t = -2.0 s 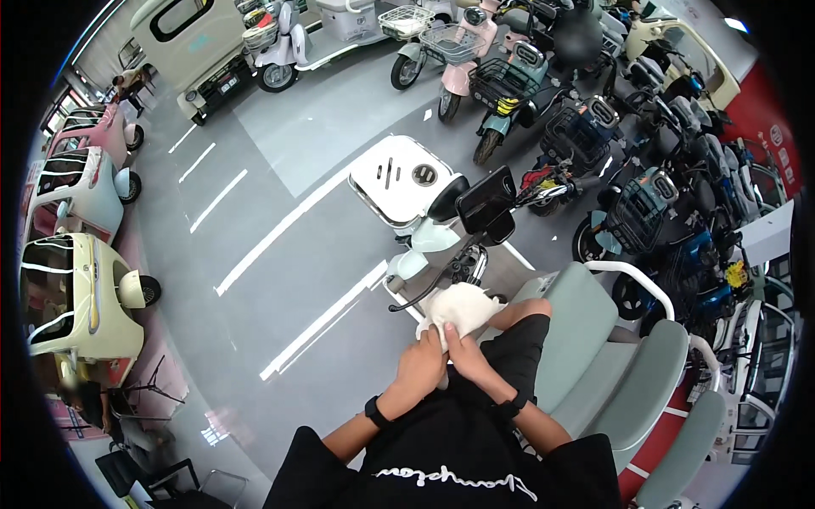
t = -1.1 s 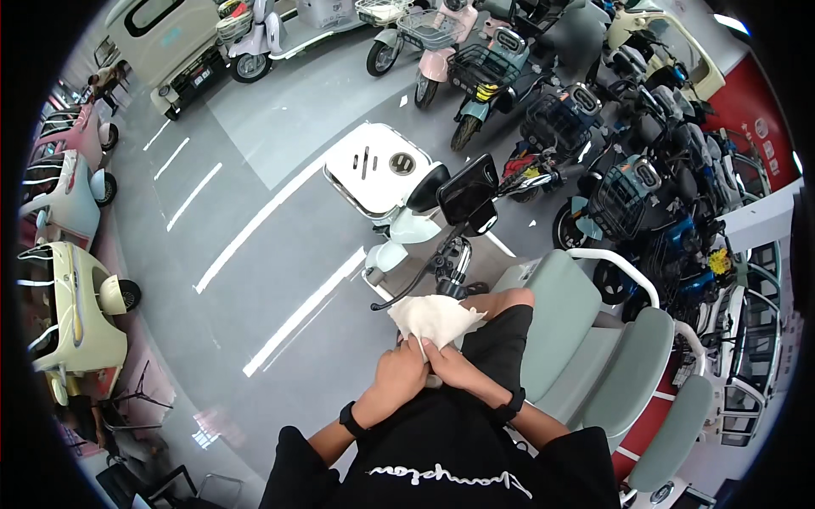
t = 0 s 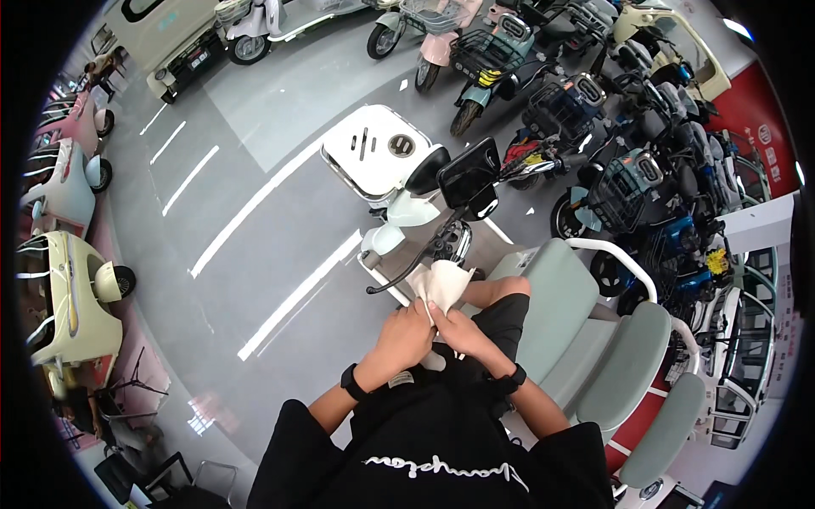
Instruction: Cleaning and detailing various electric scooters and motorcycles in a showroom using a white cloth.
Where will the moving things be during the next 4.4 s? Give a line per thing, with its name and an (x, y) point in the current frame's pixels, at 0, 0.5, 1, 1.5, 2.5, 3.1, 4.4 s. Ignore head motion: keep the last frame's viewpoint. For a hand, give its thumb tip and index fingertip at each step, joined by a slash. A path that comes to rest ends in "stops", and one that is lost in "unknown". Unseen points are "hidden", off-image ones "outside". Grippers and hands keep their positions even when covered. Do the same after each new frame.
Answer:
white cloth: (441, 285) (443, 293) (421, 251) (386, 282) (378, 269) (388, 290) (560, 468)
left hand: (431, 328)/(421, 315) (423, 336)/(419, 311) (410, 285)/(408, 257) (378, 302)/(377, 291) (356, 307)/(357, 292) (375, 333)/(363, 341) (564, 447)/(550, 447)
right hand: (429, 305)/(431, 322) (436, 311)/(435, 331) (442, 266)/(456, 232) (402, 302)/(387, 276) (371, 303)/(366, 287) (375, 341)/(373, 337) (568, 491)/(570, 484)

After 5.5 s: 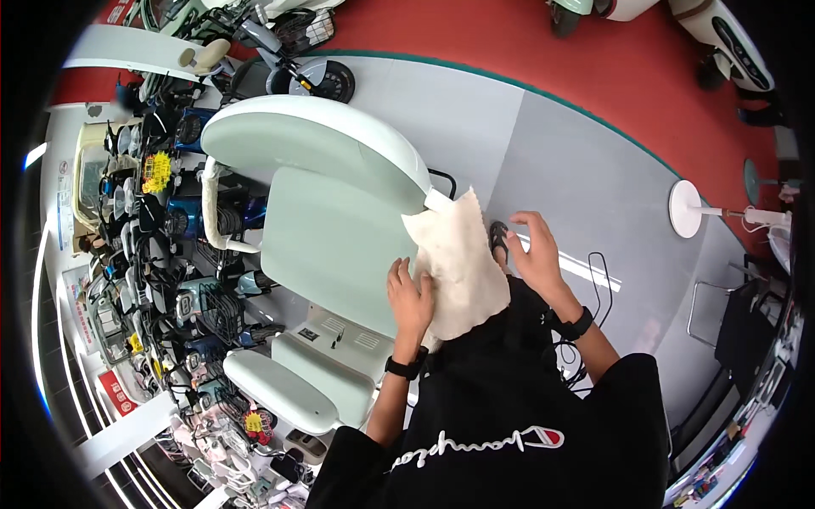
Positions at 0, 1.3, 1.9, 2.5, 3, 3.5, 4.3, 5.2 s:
white cloth: (457, 263) (442, 238) (438, 249) (447, 223) (440, 286) (460, 206) (446, 224) (338, 161)
left hand: (427, 274)/(406, 257) (466, 274)/(439, 249) (454, 300)/(429, 278) (473, 275)/(446, 249) (447, 334)/(428, 313) (485, 260)/(460, 243) (443, 245)/(433, 243) (381, 175)/(348, 189)
right hand: (506, 238)/(513, 219) (449, 217)/(461, 204) (446, 259)/(466, 241) (453, 205)/(467, 193) (438, 299)/(460, 279) (459, 202)/(471, 180) (465, 188)/(442, 180) (379, 153)/(357, 127)

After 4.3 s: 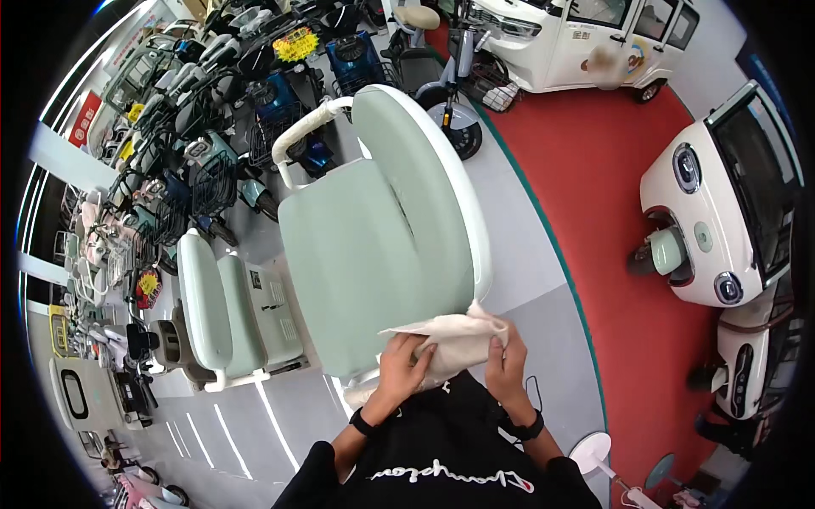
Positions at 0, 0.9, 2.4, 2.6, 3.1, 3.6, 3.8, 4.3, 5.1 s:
white cloth: (452, 342) (437, 233) (384, 156) (389, 169) (430, 238) (371, 135) (367, 127) (417, 196) (466, 288)
left hand: (434, 349)/(428, 340) (454, 278)/(423, 258) (385, 118)/(363, 121) (405, 142)/(382, 139) (453, 235)/(433, 251) (389, 109)/(363, 107) (390, 106)/(367, 102) (439, 166)/(421, 174) (446, 243)/(435, 259)
right hand: (489, 338)/(482, 319) (467, 261)/(470, 225) (380, 111)/(357, 110) (398, 136)/(371, 127) (461, 217)/(433, 216) (385, 110)/(363, 109) (381, 105)/(356, 104) (433, 164)/(402, 170) (471, 259)/(468, 284)

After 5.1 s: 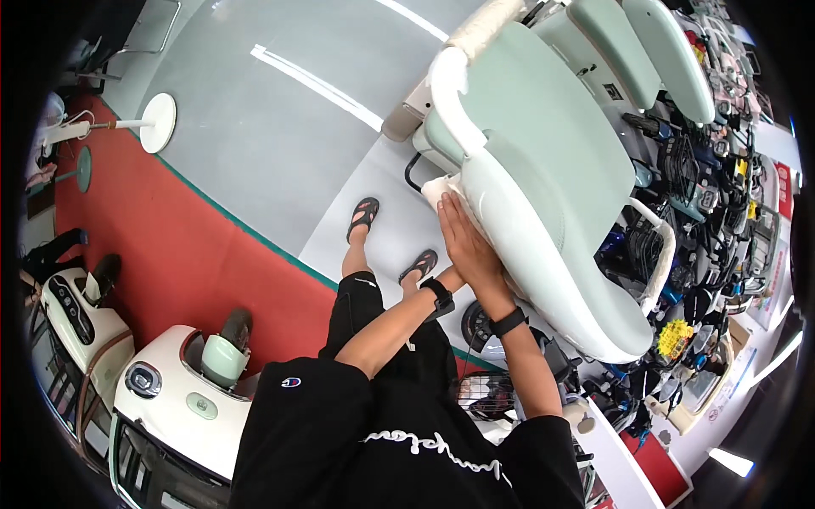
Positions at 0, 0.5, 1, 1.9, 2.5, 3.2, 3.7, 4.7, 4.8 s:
white cloth: (442, 193) (482, 286) (560, 304) (520, 267) (503, 253) (534, 273) (611, 306) (530, 270) (533, 280)
left hand: (499, 232)/(497, 207) (506, 299)/(509, 280) (549, 329)/(546, 322) (529, 296)/(548, 278) (479, 245)/(483, 238) (514, 291)/(546, 290) (527, 328)/(556, 320) (508, 227)/(513, 215) (519, 228)/(527, 215)
right hand: (455, 229)/(444, 200) (469, 298)/(472, 288) (542, 333)/(558, 314) (533, 273)/(524, 253) (531, 257)/(526, 237) (527, 250)/(520, 236) (545, 298)/(563, 287) (527, 255)/(534, 234) (521, 261)/(529, 240)

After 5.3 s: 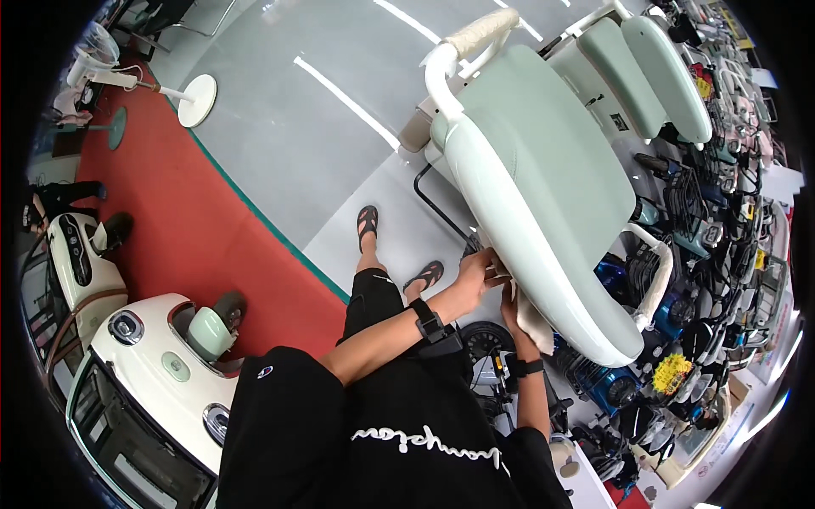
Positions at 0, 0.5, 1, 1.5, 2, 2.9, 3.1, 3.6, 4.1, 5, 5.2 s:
white cloth: (527, 312) (539, 329) (495, 231) (490, 233) (509, 219) (485, 195) (481, 180) (477, 119) (461, 74) (493, 42) (557, 22)
left hand: (491, 248)/(504, 252) (499, 286)/(498, 286) (476, 202)/(486, 197) (468, 211)/(479, 210) (476, 189)/(482, 154) (459, 131)/(465, 113) (450, 116)/(459, 101) (452, 65)/(465, 54) (465, 58)/(476, 53) (510, 35)/(522, 41) (559, 12)/(570, 15)
right hand: (506, 289)/(513, 273) (515, 325)/(521, 310) (489, 246)/(507, 225) (489, 263)/(503, 249) (475, 268)/(492, 237) (446, 208)/(448, 173) (439, 199)/(447, 162) (415, 127)/(442, 96) (437, 96)/(485, 88) (468, 56)/(497, 59) (541, 38)/(566, 36)

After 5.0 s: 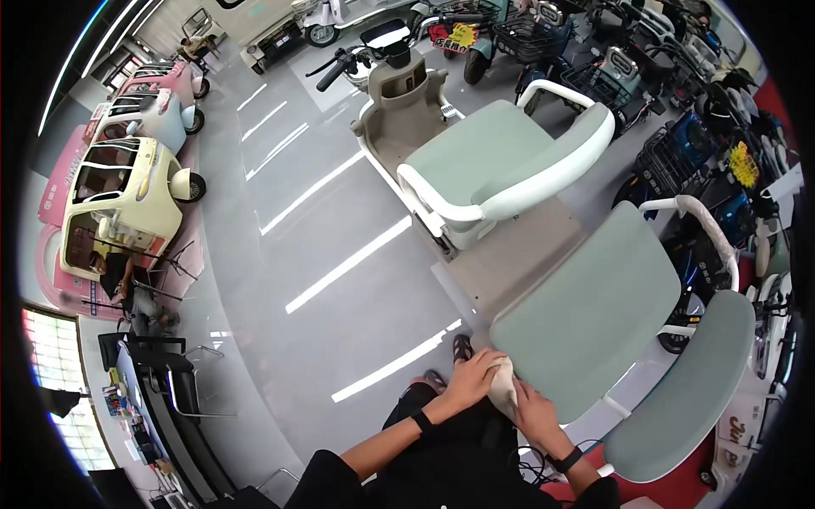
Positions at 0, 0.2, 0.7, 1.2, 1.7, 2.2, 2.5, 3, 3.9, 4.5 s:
white cloth: (503, 384) (493, 327) (448, 230) (435, 214) (433, 221) (405, 202) (359, 111) (348, 96) (352, 111) (349, 112)
left hand: (496, 368)/(502, 354) (477, 319)/(478, 305) (411, 218)/(408, 210) (416, 205)/(414, 201) (416, 212)/(416, 211) (390, 178)/(395, 174) (345, 110)/(347, 102) (338, 89)/(341, 82) (347, 103)/(353, 95) (346, 103)/(352, 97)
right hand: (515, 407)/(517, 379) (518, 355)/(512, 321) (450, 241)/(446, 205) (440, 219)/(450, 196) (426, 216)/(437, 201) (411, 198)/(419, 198) (373, 123)/(376, 112) (349, 104)/(364, 95) (359, 110)/(371, 108) (356, 111)/(365, 113)

